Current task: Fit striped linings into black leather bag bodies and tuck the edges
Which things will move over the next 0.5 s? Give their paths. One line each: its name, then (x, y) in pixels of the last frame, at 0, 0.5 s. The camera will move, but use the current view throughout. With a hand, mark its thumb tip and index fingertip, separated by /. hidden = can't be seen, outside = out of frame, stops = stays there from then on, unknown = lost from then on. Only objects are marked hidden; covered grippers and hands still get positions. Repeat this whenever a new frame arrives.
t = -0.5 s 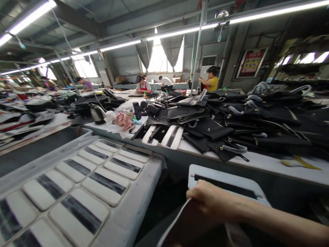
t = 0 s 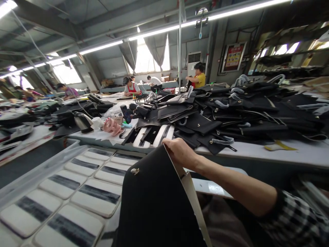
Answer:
black leather bag body: (157, 202) (137, 220)
right hand: (164, 148)/(163, 151) (165, 162)/(156, 169)

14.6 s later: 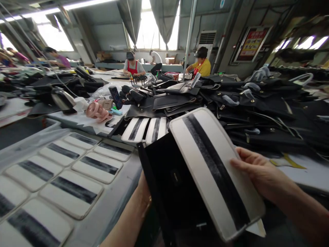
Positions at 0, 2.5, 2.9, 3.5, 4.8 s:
white lining with black stripe: (216, 172) (220, 190) (212, 196) (211, 194) (215, 194)
left hand: (149, 155)/(164, 157) (166, 176)/(172, 178) unknown
right hand: (230, 162)/(226, 157) (230, 184)/(234, 187) (211, 183)/(206, 179) (181, 196)/(173, 180) (181, 197)/(175, 177)

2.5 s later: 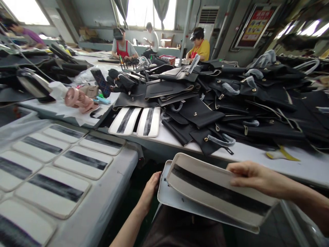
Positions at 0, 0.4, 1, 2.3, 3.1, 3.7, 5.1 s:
white lining with black stripe: (218, 191) (208, 193) (206, 191) (210, 192) (212, 193) stops
right hand: (231, 185)/(233, 188) (207, 180)/(202, 175) (174, 194)/(166, 177) (174, 196)/(168, 174) (175, 196)/(170, 174) stops

